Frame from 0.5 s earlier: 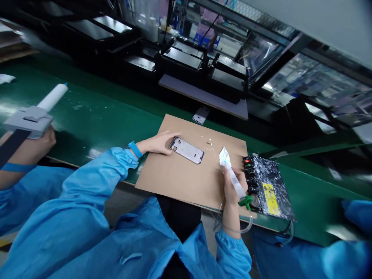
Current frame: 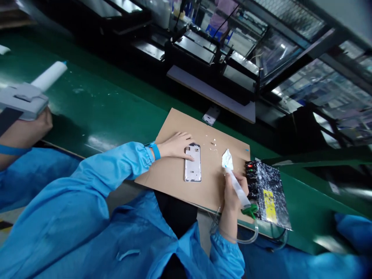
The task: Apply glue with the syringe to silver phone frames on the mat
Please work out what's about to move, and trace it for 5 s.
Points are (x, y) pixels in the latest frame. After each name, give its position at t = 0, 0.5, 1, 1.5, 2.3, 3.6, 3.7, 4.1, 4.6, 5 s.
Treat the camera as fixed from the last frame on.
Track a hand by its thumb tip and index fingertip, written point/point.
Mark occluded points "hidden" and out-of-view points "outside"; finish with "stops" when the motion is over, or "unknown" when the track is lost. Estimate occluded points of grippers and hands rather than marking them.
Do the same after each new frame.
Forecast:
glue syringe with green cap: (239, 191) (218, 175) (215, 174) (214, 173) (215, 174) stops
silver phone frame: (193, 163) (188, 169) stops
left hand: (195, 160)/(196, 145) (193, 163)/(191, 151) stops
right hand: (229, 171)/(232, 176) (204, 161)/(206, 163) (200, 160)/(203, 161) (200, 160)/(203, 160) (201, 159)/(204, 161) (202, 160)/(206, 162) stops

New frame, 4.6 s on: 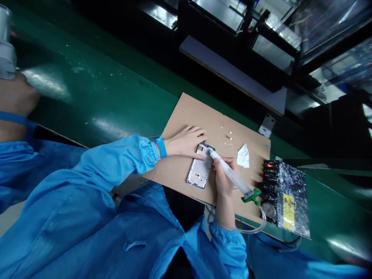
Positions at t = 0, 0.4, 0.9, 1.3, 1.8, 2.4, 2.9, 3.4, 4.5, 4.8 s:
glue syringe with green cap: (232, 174) (232, 174) (232, 174) (232, 173) (231, 173) (230, 173) (229, 172) (230, 173) (236, 179) (237, 181)
silver phone frame: (201, 167) (200, 166) (201, 166) (201, 167) (201, 166) (200, 167) (201, 166) (201, 166) (231, 99) (231, 99)
left hand: (205, 159)/(202, 144) (205, 158)/(203, 144) (205, 158)/(203, 145) (205, 158)/(203, 144) (207, 158)/(203, 145) (206, 158)/(204, 144) (206, 158)/(204, 144) (205, 159)/(205, 144) (172, 90)/(170, 85) (187, 110)/(186, 108)

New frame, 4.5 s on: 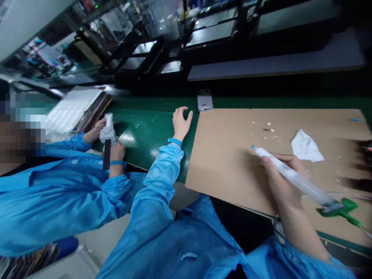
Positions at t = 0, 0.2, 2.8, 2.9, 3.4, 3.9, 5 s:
glue syringe with green cap: (293, 179) (296, 181) hidden (335, 187) (338, 190) (347, 194) (364, 203)
left hand: (191, 112)/(188, 109) (208, 122)/(207, 120) (208, 125)/(208, 119) stops

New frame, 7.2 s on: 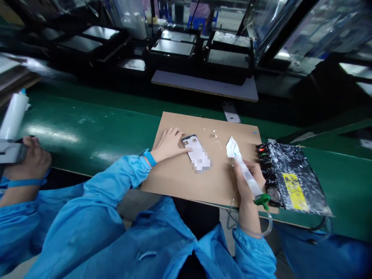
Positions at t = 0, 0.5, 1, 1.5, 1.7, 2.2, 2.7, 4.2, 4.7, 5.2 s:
glue syringe with green cap: (249, 178) (226, 171) (222, 171) (223, 171) (223, 171) (224, 171) (224, 171) (228, 171) stops
silver phone frame: (196, 153) (195, 174) stops
left hand: (191, 148)/(184, 136) (197, 169)/(194, 155) stops
right hand: (235, 162)/(241, 162) (209, 160)/(214, 164) (205, 161)/(210, 164) (205, 160)/(210, 163) (205, 160)/(210, 164) (206, 160)/(212, 164) (207, 160)/(213, 164) stops

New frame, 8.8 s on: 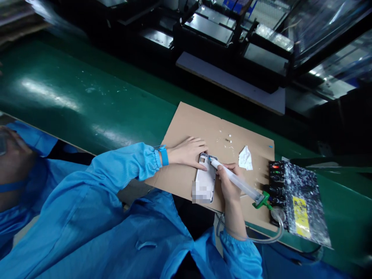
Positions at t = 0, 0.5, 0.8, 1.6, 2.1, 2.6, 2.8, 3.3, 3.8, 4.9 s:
glue syringe with green cap: (237, 181) (236, 182) (238, 183) (249, 189) (248, 190) (266, 199) (264, 196) (266, 199) stops
silver phone frame: (206, 177) (217, 178) (225, 181) (229, 110) stops
left hand: (206, 168)/(204, 156) (206, 171)/(203, 156) (206, 170)/(204, 155) (187, 116)/(179, 120) (181, 112)/(178, 109) (182, 116)/(180, 109) stops
right hand: (218, 165)/(221, 169) (218, 165)/(220, 170) (221, 165)/(221, 169) (240, 168)/(233, 170) (239, 168)/(233, 170) (258, 176)/(258, 179) (253, 175)/(253, 178) (253, 177)/(253, 182) (253, 177)/(253, 183) (255, 176)/(256, 185)

